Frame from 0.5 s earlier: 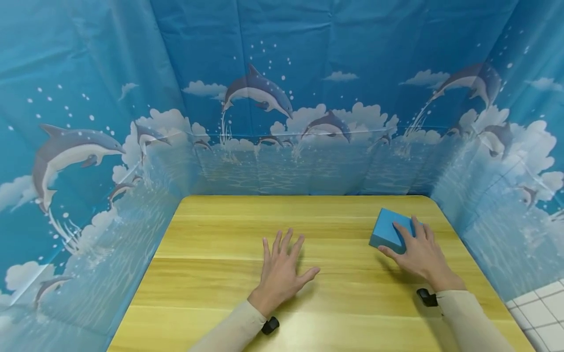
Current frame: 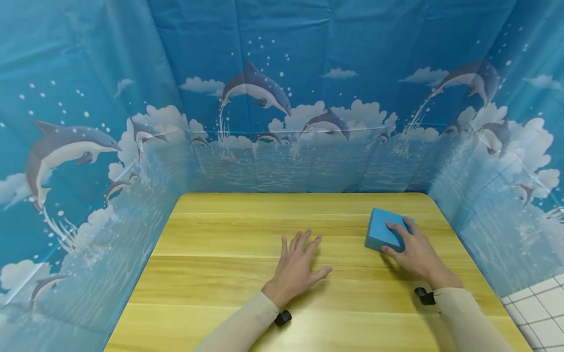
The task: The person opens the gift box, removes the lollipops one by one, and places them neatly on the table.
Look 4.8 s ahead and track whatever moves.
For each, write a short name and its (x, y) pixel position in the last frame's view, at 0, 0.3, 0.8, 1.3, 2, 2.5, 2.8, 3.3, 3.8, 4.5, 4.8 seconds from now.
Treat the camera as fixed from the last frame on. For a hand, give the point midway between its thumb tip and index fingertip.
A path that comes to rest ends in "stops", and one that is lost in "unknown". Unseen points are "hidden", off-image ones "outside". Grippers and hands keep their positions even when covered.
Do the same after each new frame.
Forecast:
blue gift box lid: (389, 228) (381, 231) (366, 238) (344, 246) (325, 251) (313, 253) (310, 253) stops
blue gift box base with lollipops: (386, 241) (380, 244) (365, 251) (345, 259) (326, 265) (314, 265) stops
left hand: (335, 251) (345, 249) (351, 249) (338, 246) (322, 254) (310, 256) (307, 257) stops
right hand: (394, 236) (388, 240) (374, 246) (350, 253) (330, 260) (319, 262) (316, 262) (315, 263) (326, 256) stops

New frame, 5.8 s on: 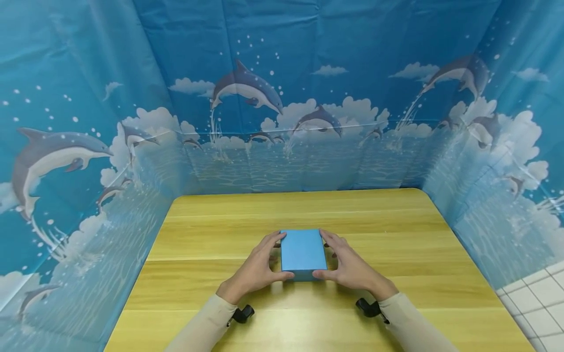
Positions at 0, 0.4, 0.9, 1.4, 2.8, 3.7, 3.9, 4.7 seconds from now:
blue gift box lid: (303, 250) (300, 246) (292, 243) (280, 238) (255, 232) (245, 232) (245, 229) (240, 237)
left hand: (299, 253) (296, 249) (288, 241) (275, 233) (250, 228) (242, 233) (241, 237) (234, 248)
right hand: (324, 249) (322, 242) (315, 237) (305, 235) (283, 235) (272, 242) (269, 245) (261, 256)

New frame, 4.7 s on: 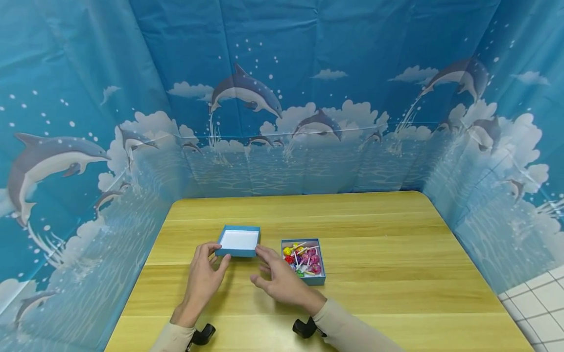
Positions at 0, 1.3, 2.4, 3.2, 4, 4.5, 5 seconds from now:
left hand: (233, 252) (238, 260) (265, 256) (292, 256) (301, 256) stops
right hand: (261, 260) (259, 269) (274, 259) (290, 257) (296, 260) (297, 262) (296, 267)

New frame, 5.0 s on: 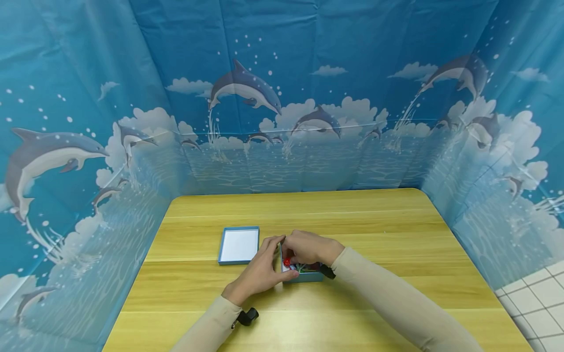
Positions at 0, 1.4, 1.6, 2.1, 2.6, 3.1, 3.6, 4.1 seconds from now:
red lollipop: (287, 261) (287, 258) (287, 254) (290, 247) (302, 240) (314, 236) (324, 234) (329, 237)
right hand: (295, 264) (296, 257) (295, 254) (298, 247) (308, 240) (321, 237) (331, 234) (335, 238)

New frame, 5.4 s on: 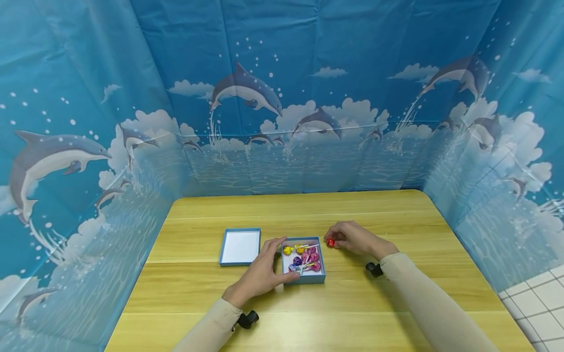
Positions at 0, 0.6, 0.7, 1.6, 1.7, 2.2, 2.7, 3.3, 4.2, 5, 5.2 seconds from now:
right hand: (337, 242) (337, 240) (337, 240) (329, 238) (328, 238) (322, 244) (313, 250) (304, 257) (298, 269) stops

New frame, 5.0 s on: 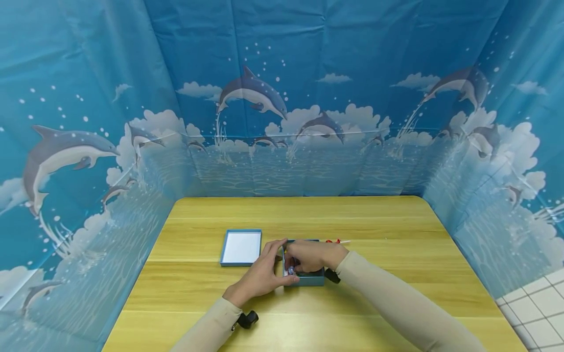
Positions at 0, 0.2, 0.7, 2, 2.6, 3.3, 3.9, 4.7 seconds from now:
light blue lollipop: (292, 271) (291, 270) (291, 261) (306, 242) (321, 240) (330, 245) (331, 251) (331, 253)
right hand: (299, 272) (298, 272) (298, 262) (310, 246) (326, 243) (336, 247) (338, 252) (338, 254)

